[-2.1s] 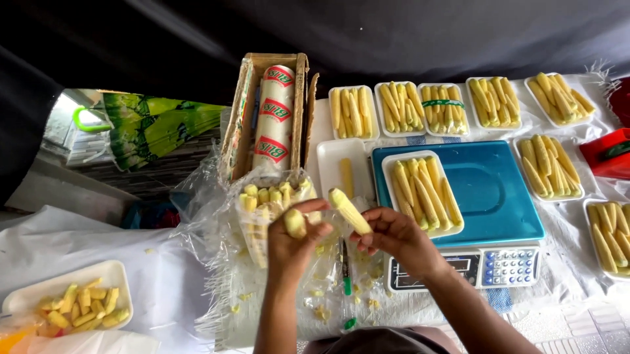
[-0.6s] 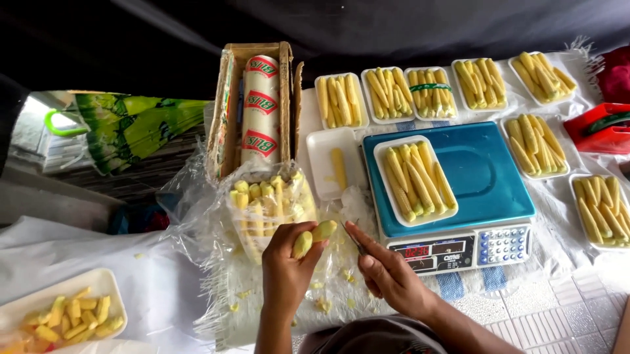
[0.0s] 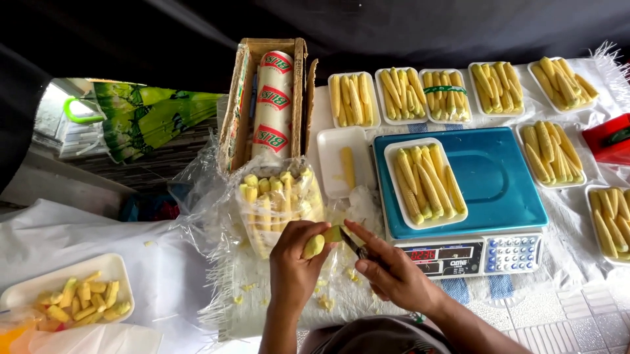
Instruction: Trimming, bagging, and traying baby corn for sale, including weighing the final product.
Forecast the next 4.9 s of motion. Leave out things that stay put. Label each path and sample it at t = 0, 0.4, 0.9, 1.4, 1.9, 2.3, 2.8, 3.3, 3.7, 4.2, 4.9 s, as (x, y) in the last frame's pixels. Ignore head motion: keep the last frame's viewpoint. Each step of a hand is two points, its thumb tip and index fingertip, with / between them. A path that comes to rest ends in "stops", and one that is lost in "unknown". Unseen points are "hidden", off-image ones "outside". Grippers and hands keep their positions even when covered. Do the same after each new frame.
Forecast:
green-handled knife: (356, 247) (369, 227) (353, 251) stops
pale baby corn cob: (333, 235) (336, 233) (338, 236) (357, 229) (357, 229) (372, 236) (442, 160) (436, 167) (443, 169) stops
thick baby corn cob: (314, 246) (314, 245) (311, 235) (329, 233) (328, 228) (334, 227) (329, 230) (316, 232) (282, 233) (263, 243) (251, 253)
left hand: (334, 243)/(327, 226) (339, 240)/(332, 223) (340, 235)/(339, 228) (363, 236)/(356, 226) (358, 230)/(355, 222) (367, 230)/(364, 224) (354, 229)/(344, 240) (341, 228)/(332, 242) (303, 221)/(300, 233) (282, 225)/(277, 238) (273, 233)/(265, 220)
right hand: (360, 264)/(350, 224) (368, 242)/(361, 213) (360, 250)/(355, 249) (364, 229)/(365, 228) (381, 234)/(376, 242) (376, 247)/(369, 246) (440, 172)/(447, 179) (442, 166)/(445, 169) (573, 147)/(565, 143) (587, 166)/(577, 163) (478, 166)/(469, 160)

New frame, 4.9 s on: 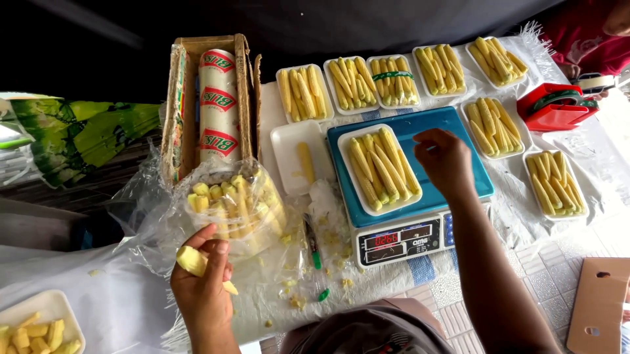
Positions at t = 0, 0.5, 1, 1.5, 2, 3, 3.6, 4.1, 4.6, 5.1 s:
thick baby corn cob: (202, 267) (186, 279) (204, 273) (227, 261) (254, 249) (360, 164) stops
short baby corn cob: hidden (361, 147) (347, 205) (336, 292) (432, 184) (471, 173) (479, 169) (482, 169) (448, 168) (415, 177)
slender baby corn cob: (409, 174) (409, 174) (409, 174) (409, 174) (409, 174) (453, 163) (458, 156) (463, 157) (433, 159) (393, 181)
left hand: (223, 243)/(214, 230) (208, 255)/(205, 251) (194, 260)/(203, 236) (215, 248)/(229, 233) (237, 240)/(239, 227) (356, 147)/(346, 149) (351, 140)/(341, 149) (305, 139)/(304, 131) (319, 150)/(288, 134) (378, 166)/(379, 169)
right hand: (422, 148)/(414, 143) (355, 151)/(368, 148) (342, 201)/(349, 202) (334, 305)/(327, 296) (411, 188)/(417, 188) (452, 178)/(451, 182) (458, 174)/(456, 173) (463, 174)/(460, 173) (433, 177)/(430, 173) (402, 186)/(400, 185)

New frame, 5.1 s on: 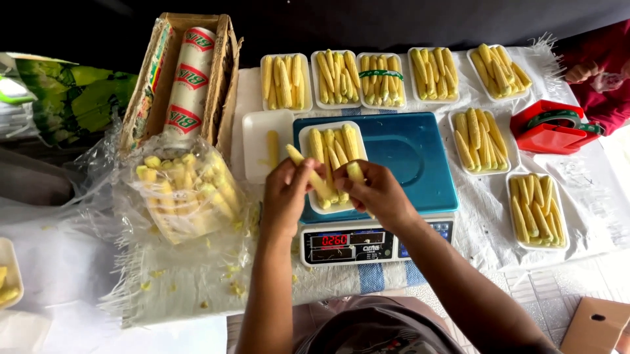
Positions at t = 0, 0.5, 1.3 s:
short baby corn cob: (356, 176) (397, 175) (380, 180)
slender baby corn cob: (308, 172) (276, 168) (296, 173)
left hand: (310, 158)/(318, 161) (292, 167)/(293, 168) (303, 178)/(299, 179)
right hand: (340, 183)/(341, 182) (381, 177)/(382, 182) (371, 183)/(374, 183)

